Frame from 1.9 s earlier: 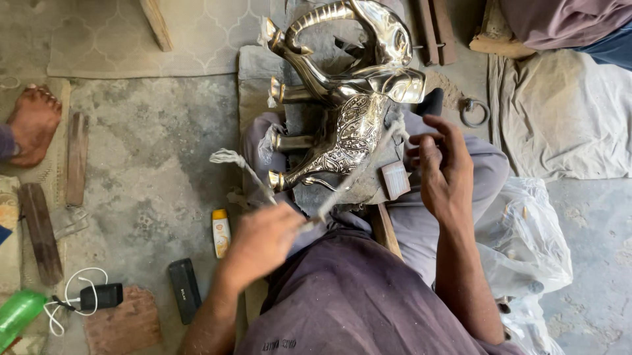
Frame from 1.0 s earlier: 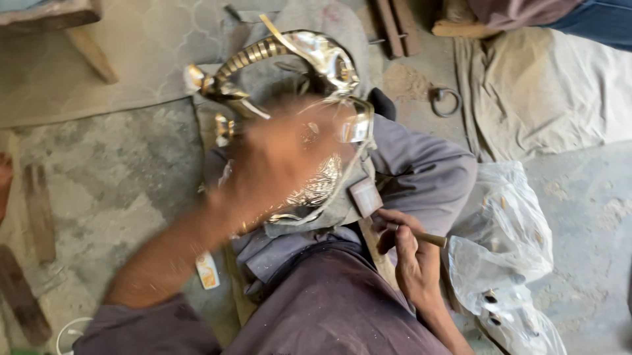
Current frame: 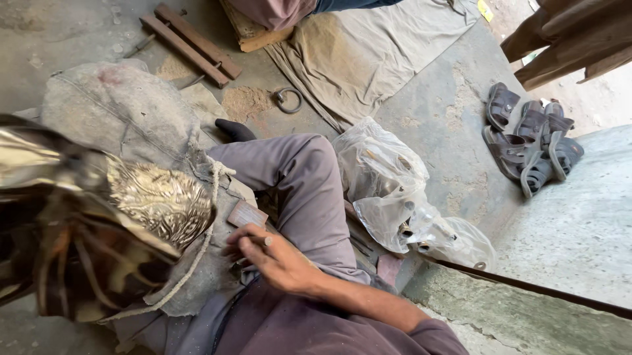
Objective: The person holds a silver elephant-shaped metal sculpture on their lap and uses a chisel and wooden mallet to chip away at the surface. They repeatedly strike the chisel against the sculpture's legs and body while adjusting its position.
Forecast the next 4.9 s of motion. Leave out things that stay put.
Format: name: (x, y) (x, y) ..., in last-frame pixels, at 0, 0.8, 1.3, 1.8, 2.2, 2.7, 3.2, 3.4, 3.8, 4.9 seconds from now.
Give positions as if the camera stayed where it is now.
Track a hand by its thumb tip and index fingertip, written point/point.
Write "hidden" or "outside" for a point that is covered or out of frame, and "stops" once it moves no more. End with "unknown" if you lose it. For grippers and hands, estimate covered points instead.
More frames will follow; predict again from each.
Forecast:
silver elephant sculpture: (104, 212) (154, 217) (130, 224) (136, 215) (133, 215) (128, 216) (123, 214) (123, 213) (123, 214) (125, 218)
metal chisel: (257, 242) (245, 167) (173, 155) (173, 218) (150, 231) (147, 229) (149, 225) (151, 225) (158, 228) (166, 220)
left hand: (110, 220)/(68, 185) (88, 318)/(37, 326) (88, 336)/(51, 326) (89, 333)/(47, 328) (93, 331)/(44, 331) (78, 331)/(37, 327) (70, 330)/(35, 326) (70, 330)/(38, 325) (69, 332)/(41, 325) (68, 332)/(34, 326)
right hand: (242, 241)/(229, 243) (221, 160)/(230, 163) (147, 147)/(161, 149) (153, 231)/(153, 224) (124, 244)/(129, 237) (117, 244)/(128, 240) (126, 247)/(128, 239) (131, 247)/(133, 239) (140, 250)/(146, 241) (146, 235)/(154, 228)

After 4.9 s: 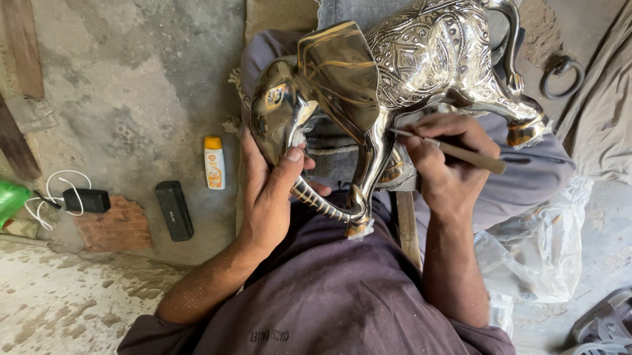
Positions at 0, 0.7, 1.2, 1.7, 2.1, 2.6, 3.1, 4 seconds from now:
metal chisel: (449, 150) (453, 129) (458, 135) (455, 152) (446, 178) (434, 198) (457, 150) (457, 126)
right hand: (418, 141)/(423, 138) (417, 121)/(423, 120) (423, 122)/(427, 124) (424, 139)/(429, 137) (420, 157)/(425, 156) (406, 169)/(417, 172) (419, 138)/(426, 137) (419, 115)/(425, 116)

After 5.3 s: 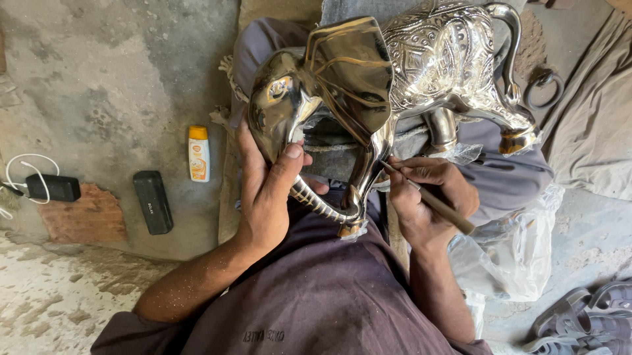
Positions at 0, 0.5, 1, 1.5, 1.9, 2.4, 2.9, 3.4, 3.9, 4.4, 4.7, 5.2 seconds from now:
silver elephant sculpture: (390, 73) (386, 71) (388, 70) (389, 69) (392, 70) (392, 72) (387, 90) (359, 163) (342, 215) (371, 187) (386, 191) (393, 196)
metal chisel: (429, 198) (442, 145) (445, 150) (443, 152) (445, 162) (440, 180) (400, 205) (417, 239) (429, 225) (451, 205) (475, 230) (435, 288)
left hand: (293, 151)/(264, 104) (292, 149)/(260, 103) (292, 149)/(263, 101) (290, 151)/(260, 103) (292, 152)/(262, 103) (293, 153)/(261, 103) (289, 156)/(267, 112) (280, 284)/(278, 268) (341, 311)/(352, 291) (365, 285)/(379, 263) (387, 273)/(399, 236) (447, 314)/(477, 288)
right hand: (399, 168)/(412, 171) (400, 123)/(411, 122) (399, 129)/(407, 130) (400, 140)/(411, 141) (400, 148)/(414, 152) (406, 164)/(416, 166) (387, 173)/(372, 165) (386, 243)/(387, 202) (405, 246)/(390, 200) (429, 212)/(430, 179) (478, 234)/(467, 207) (413, 284)/(434, 276)

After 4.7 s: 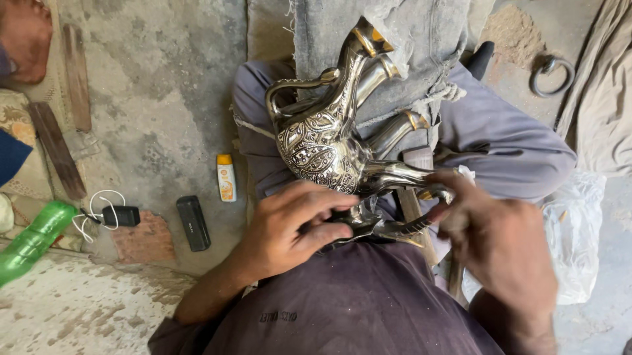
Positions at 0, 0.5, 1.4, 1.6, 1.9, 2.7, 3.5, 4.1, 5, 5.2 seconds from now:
metal chisel: (442, 200) (401, 254) (429, 227) (415, 221) (407, 218) (404, 221) (401, 223) (400, 219) (393, 225) (393, 226)
left hand: (348, 238)/(353, 203) (402, 270)/(424, 242) (336, 280)/(342, 241) (338, 260)/(339, 241) (339, 258)/(341, 242) (343, 258)/(344, 241) (342, 258)/(344, 241) stops
right hand: (444, 203)/(433, 180) (390, 258)/(411, 250) (407, 205)/(411, 196) (394, 204)/(403, 197) (388, 199)/(399, 197) (384, 202)/(393, 201) (379, 206)/(387, 205) (380, 200)/(390, 198) (370, 211)/(379, 205) (372, 209)/(380, 205)

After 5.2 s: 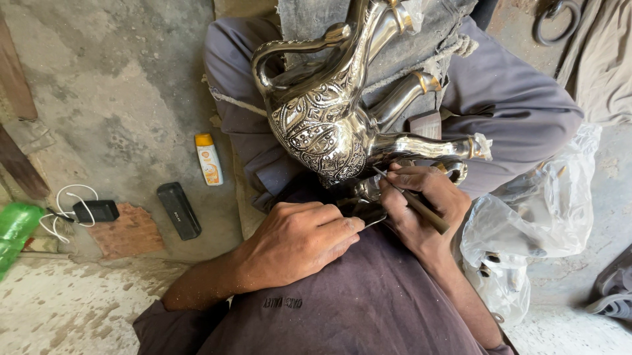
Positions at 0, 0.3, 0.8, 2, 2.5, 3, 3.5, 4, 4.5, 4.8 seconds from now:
silver elephant sculpture: (334, 141) (332, 139) (333, 137) (336, 120) stops
metal chisel: (413, 201) (418, 201) (416, 200) (417, 137) (429, 164) (403, 145) (383, 137) (437, 134) (435, 160) (433, 185)
wooden stick mallet: hidden hidden hidden (492, 189) (555, 213) (571, 157) (526, 116) (571, 145) (494, 200) (514, 230)
left hand: (356, 245)/(360, 225) (357, 246)/(361, 224) (359, 245)/(362, 221) (414, 169)/(420, 130) (401, 168)/(435, 150) (392, 160)/(404, 136) (388, 153)/(382, 128) (416, 154)/(437, 118) (406, 163)/(446, 148) (404, 164)/(438, 172)
right hand: (387, 184)/(396, 179) (394, 178)/(404, 179) (389, 182)/(398, 177) (477, 225)/(508, 190) (501, 210)/(528, 204) (520, 179)/(546, 160) (540, 149)/(563, 114) (543, 174)/(571, 157) (490, 212)/(511, 204) (470, 212)/(492, 206)

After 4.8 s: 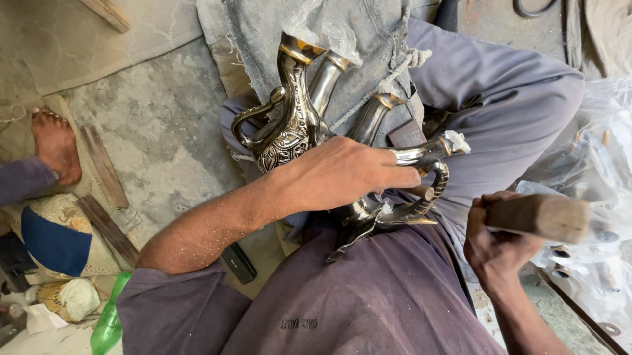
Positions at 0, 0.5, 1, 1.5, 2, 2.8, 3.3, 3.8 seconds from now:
metal chisel: (413, 189) (381, 154) (386, 160) (383, 149) (384, 162) (403, 212) (379, 160) (378, 168)
wooden stick mallet: (528, 215) (484, 157) (499, 165) (520, 153) (497, 181) (464, 228) (528, 182) (545, 159)
left hand: (381, 177)/(414, 177) (377, 172)/(382, 148) (374, 179)/(382, 152) (381, 172)/(381, 142) (380, 182)/(384, 154) (379, 195)/(406, 198) (375, 187)/(382, 152) (374, 190)/(375, 161)
right hand: (478, 206)/(496, 195) (511, 185)/(527, 162) (507, 195)/(520, 182) (520, 178)/(554, 165) (498, 198)/(514, 182) (471, 214)/(494, 217) (506, 188)/(535, 188) (491, 194)/(514, 172)

